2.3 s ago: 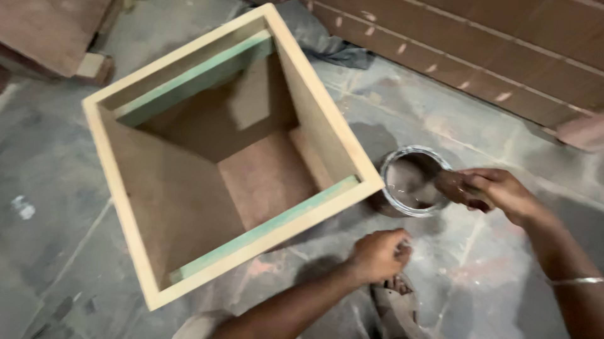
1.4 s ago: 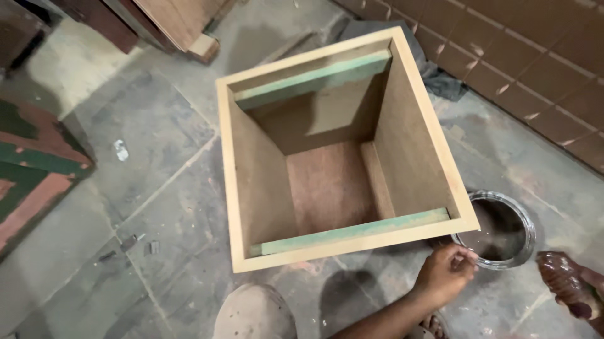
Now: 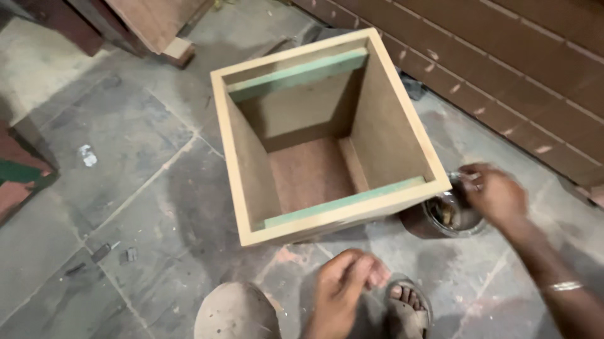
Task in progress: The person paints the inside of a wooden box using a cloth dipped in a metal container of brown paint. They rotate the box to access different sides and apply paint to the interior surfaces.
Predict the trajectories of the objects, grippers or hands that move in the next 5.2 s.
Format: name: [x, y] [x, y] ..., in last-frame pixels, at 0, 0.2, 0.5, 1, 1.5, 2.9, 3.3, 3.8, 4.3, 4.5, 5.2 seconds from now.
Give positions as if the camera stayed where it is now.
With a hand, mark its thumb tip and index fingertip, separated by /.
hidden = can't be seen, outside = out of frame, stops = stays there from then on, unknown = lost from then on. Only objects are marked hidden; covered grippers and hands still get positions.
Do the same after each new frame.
open wooden box with red wheels: [323, 141] [323, 141] [341, 135] [335, 124] [312, 157] [347, 159] [343, 173] [379, 158] [373, 167] [376, 166] [372, 94]
paint-soaked cloth wad: [453, 205] [454, 202] [455, 197] [457, 188] [459, 179] stops
left hand: [363, 262]/[374, 270] [204, 247]/[222, 248] [251, 231]/[268, 232] [281, 247]/[308, 226] [169, 225]/[195, 212] [251, 92]/[232, 103] [279, 131]/[284, 138] [301, 111]/[289, 102] [274, 156]/[279, 155] [287, 135]/[284, 133] [312, 23]/[322, 51]
right hand: [460, 183]/[464, 170] [434, 145]/[427, 128] [268, 190]/[299, 203] [271, 167]/[300, 181] [322, 40]/[309, 66] [429, 137]/[415, 152] [427, 149]/[412, 167] [439, 147]/[425, 162] [442, 138]/[427, 148] [451, 119]/[433, 123] [467, 80]/[451, 72]

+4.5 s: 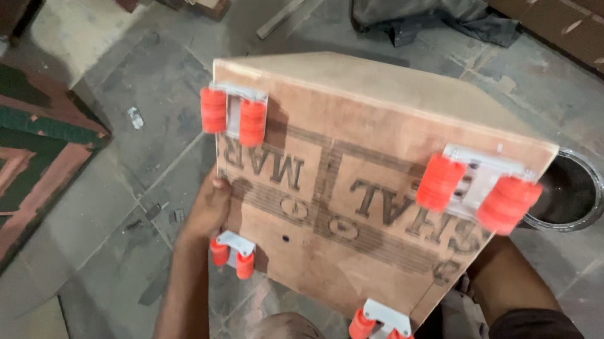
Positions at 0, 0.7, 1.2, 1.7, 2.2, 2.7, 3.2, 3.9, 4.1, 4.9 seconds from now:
open wooden box with red wheels: [363, 184] [360, 81] [370, 82] [322, 161] [312, 191] [294, 168] [242, 178] [181, 216] [196, 208] [273, 164]
left hand: [223, 180]/[236, 152] outside/[274, 21] [259, 61]/[257, 59] [213, 206]/[201, 186] [189, 241]/[208, 228] [151, 196]/[191, 181] [154, 249]/[152, 248] [71, 258]/[20, 187] [85, 237]/[36, 184] [157, 164]/[146, 95]
right hand: [484, 120]/[461, 108] [513, 83]/[494, 46] [509, 115]/[512, 73] [466, 6]/[447, 28] [388, 70]/[396, 74] [416, 115]/[411, 124] [318, 157]/[314, 157] [294, 241]/[272, 229] [315, 170]/[309, 145] [373, 176]/[382, 178]

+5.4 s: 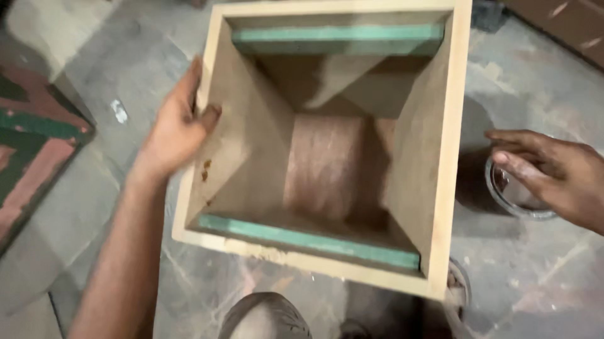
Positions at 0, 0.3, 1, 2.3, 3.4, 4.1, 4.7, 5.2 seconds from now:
open wooden box with red wheels: [326, 141] [296, 136] stops
paint-soaked cloth wad: [495, 172] [495, 172] [493, 186] [536, 176] [531, 168] [547, 180] [548, 177] [528, 170]
left hand: [218, 109]/[206, 56] [359, 272]/[359, 268] [496, 246]/[501, 239] [492, 221]/[496, 216] [491, 223]/[495, 219] [484, 222]/[490, 219] [487, 221]/[491, 218] [492, 223]/[494, 220]
right hand: [504, 163]/[500, 145] [517, 166]/[511, 157] [494, 198]/[480, 187] [528, 167]/[518, 164] [513, 169]/[519, 169] [549, 164]/[535, 168] [543, 173]/[528, 170] [527, 181]/[514, 155]

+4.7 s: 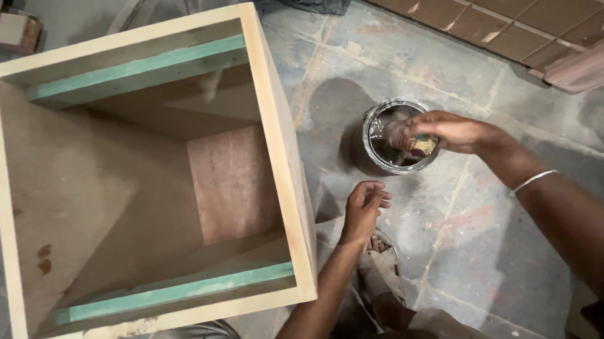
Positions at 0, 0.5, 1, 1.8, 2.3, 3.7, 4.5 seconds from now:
paint-soaked cloth wad: [411, 138] [396, 137] [397, 141] [410, 138] [408, 141] [371, 189] [235, 326]
left hand: [380, 192]/[383, 187] [385, 193]/[387, 189] [391, 189]/[393, 184] [383, 193]/[386, 191] [386, 196]/[388, 193] [44, 321]/[47, 298] [112, 280]/[106, 256]
right hand: [411, 133]/[402, 132] [403, 144]/[387, 123] [388, 154]/[395, 137] [410, 136]/[403, 129] [403, 146]/[398, 134] [385, 184]/[352, 144] [226, 324]/[210, 285]

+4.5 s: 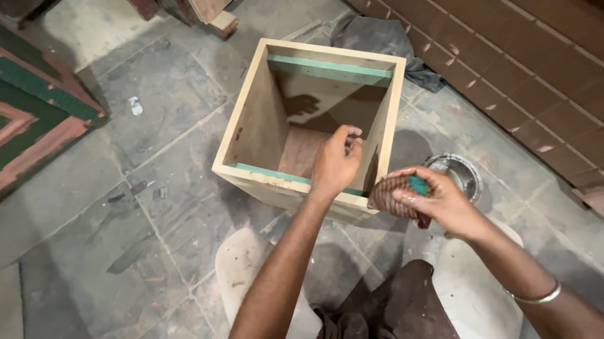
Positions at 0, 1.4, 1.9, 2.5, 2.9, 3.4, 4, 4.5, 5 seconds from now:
open wooden box with red wheels: [313, 132] [313, 132] [313, 132] [313, 132] [313, 132] [313, 132] [301, 110] [288, 136] [297, 132]
paint-soaked cloth wad: [400, 198] [413, 72] [419, 57] [405, 78] [421, 187] [442, 181] [480, 212] [499, 227] [387, 200]
left hand: [360, 140]/[357, 132] [366, 143]/[361, 141] [366, 141]/[361, 139] [362, 138]/[359, 135] [367, 140]/[366, 131] [373, 164]/[370, 142] [380, 190]/[346, 166] [411, 127]/[366, 118] [308, 141]/[299, 134]
right hand: [403, 188]/[396, 171] [426, 87]/[407, 70] [432, 69]/[414, 54] [421, 95]/[399, 65] [430, 206]/[425, 172] [444, 186]/[444, 180] [492, 206]/[481, 199] [518, 223]/[497, 215] [402, 203]/[393, 174]

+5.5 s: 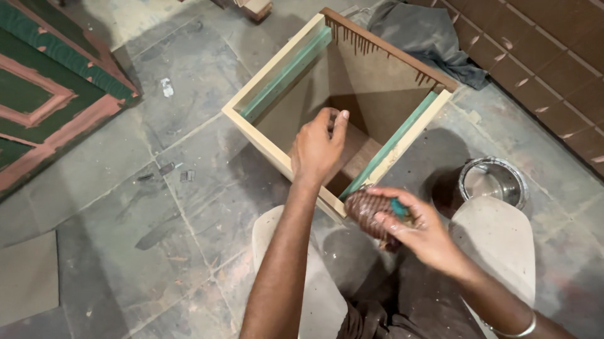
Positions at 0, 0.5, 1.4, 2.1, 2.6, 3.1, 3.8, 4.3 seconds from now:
open wooden box with red wheels: [340, 113] [340, 113] [340, 113] [340, 113] [340, 113] [340, 113] [329, 107] [337, 116]
paint-soaked cloth wad: [376, 215] [381, 209] [463, 112] [451, 98] [465, 73] [429, 169] [475, 200] [529, 230]
left hand: [345, 113]/[337, 116] [348, 114]/[340, 119] [350, 115]/[341, 119] [350, 110]/[341, 111] [349, 108]/[340, 109] [345, 150]/[336, 124] [335, 198]/[314, 162] [446, 128]/[409, 140]
right hand: [385, 216]/[380, 191] [378, 213]/[374, 194] [453, 123]/[467, 93] [457, 124]/[434, 99] [479, 99]/[462, 67] [437, 191]/[426, 156] [475, 203]/[476, 201] [544, 226]/[527, 218]

